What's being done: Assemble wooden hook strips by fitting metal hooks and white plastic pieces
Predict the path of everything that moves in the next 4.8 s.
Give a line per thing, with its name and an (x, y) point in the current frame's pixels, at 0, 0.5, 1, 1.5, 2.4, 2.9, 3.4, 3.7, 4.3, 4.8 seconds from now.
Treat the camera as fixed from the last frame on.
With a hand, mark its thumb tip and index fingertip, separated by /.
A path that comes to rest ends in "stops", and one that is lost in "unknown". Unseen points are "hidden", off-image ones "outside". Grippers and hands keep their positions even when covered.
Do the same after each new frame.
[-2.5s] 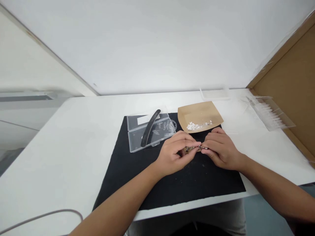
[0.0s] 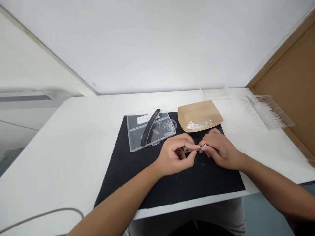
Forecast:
left hand: (197, 154)/(199, 151) (199, 153)/(199, 151) (197, 150)/(198, 152) (198, 147)/(199, 149) (180, 125)/(180, 129) (182, 124)/(188, 121) (201, 148)/(201, 137) (199, 145)/(199, 141) (200, 147)/(200, 143) (201, 149)/(199, 143)
right hand: (203, 148)/(201, 153) (202, 149)/(200, 152) (201, 150)/(199, 151) (201, 149)/(198, 148) (200, 147)/(197, 146) (200, 146)/(197, 146) (200, 145)/(199, 144) (200, 144)/(200, 145) (200, 151)/(199, 144) (201, 144)/(202, 145)

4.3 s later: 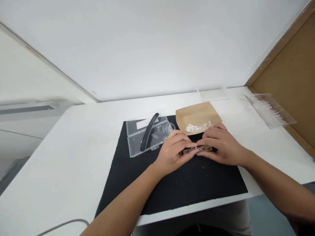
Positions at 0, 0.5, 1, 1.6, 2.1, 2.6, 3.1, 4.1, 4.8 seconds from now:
small metal hook piece: (197, 148) (199, 149) (202, 144) (204, 149) stops
left hand: (198, 150)/(199, 146) (200, 152)/(198, 146) (201, 158)/(198, 146) (198, 157)/(195, 146) (197, 155)/(193, 147) stops
right hand: (199, 153)/(198, 146) (200, 147)/(201, 148) (206, 142)/(200, 143) (206, 149)/(206, 150) (206, 149)/(207, 150) (208, 149)/(207, 149) (209, 149)/(207, 149) (207, 149)/(206, 148) (210, 147)/(206, 145)

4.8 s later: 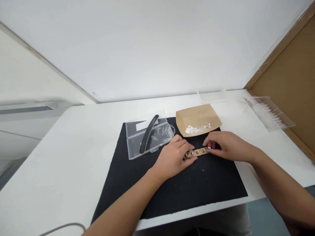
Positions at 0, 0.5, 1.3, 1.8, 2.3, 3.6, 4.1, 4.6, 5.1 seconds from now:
small metal hook piece: (208, 148) (209, 148) (204, 142) (200, 153) (200, 156) (198, 154) (198, 149) stops
left hand: (195, 157)/(193, 151) (195, 157)/(193, 150) (199, 159)/(195, 150) (197, 154)/(201, 151) (199, 158)/(201, 157) (194, 151)/(195, 153) (194, 151)/(198, 148) (194, 149)/(193, 153) (194, 151)/(192, 156)
right hand: (210, 150)/(206, 148) (208, 149)/(212, 149) (205, 143)/(207, 144) (199, 155)/(203, 156) (199, 158)/(202, 158) (197, 157)/(199, 157) (198, 153)/(200, 154) stops

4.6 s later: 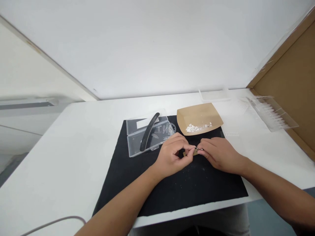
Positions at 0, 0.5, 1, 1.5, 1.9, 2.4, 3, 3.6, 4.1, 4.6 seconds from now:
left hand: (195, 148)/(194, 152) (194, 150)/(193, 155) (194, 150)/(195, 153) (193, 151)/(192, 156) (191, 153)/(188, 158) (192, 156)/(188, 160) (194, 157)/(189, 159) (193, 154)/(194, 154) (193, 153)/(194, 157) (194, 154)/(192, 158)
right hand: (199, 151)/(200, 153) (199, 152)/(200, 154) (200, 151)/(201, 153) (199, 151)/(200, 153) (197, 154)/(198, 156) (198, 155)/(197, 157) (198, 154)/(200, 161) (197, 154)/(199, 155) (198, 154)/(204, 155) (197, 154)/(201, 155)

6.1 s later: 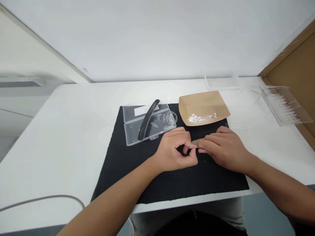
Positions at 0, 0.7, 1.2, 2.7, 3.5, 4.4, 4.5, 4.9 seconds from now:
small metal hook piece: (197, 147) (197, 147) (199, 149) (203, 147) (202, 145) (202, 140) (203, 140) (207, 131)
left hand: (195, 147)/(193, 154) (194, 149)/(190, 155) (197, 151)/(190, 156) (202, 146)/(198, 150) (201, 141)/(197, 148) (182, 119)/(183, 123) (182, 118)/(183, 120) (183, 119)/(187, 117)
right hand: (199, 147)/(201, 147) (199, 149)/(201, 151) (200, 149)/(198, 150) (204, 143)/(200, 144) (203, 142)/(200, 141) (204, 139)/(198, 139) (205, 138)/(199, 138) (207, 132)/(204, 130)

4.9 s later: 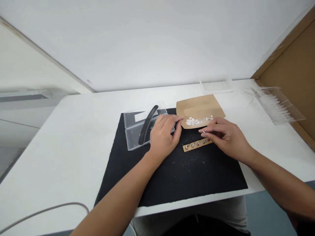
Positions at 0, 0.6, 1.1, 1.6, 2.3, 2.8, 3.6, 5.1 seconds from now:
small metal hook piece: (203, 132) (212, 138) (209, 139) stops
left hand: (180, 123)/(184, 120) (200, 156)/(196, 140) (196, 148)/(194, 143) (196, 149)/(194, 143) (195, 149)/(194, 144) (196, 147)/(193, 143) (194, 150)/(193, 143) (194, 147)/(193, 134)
right hand: (203, 133)/(200, 132) (212, 139)/(214, 140) (208, 142)/(212, 142) (211, 143)/(210, 140) (212, 141)/(211, 139) (245, 108)/(245, 110) (230, 115)/(230, 115) (221, 115)/(220, 116)

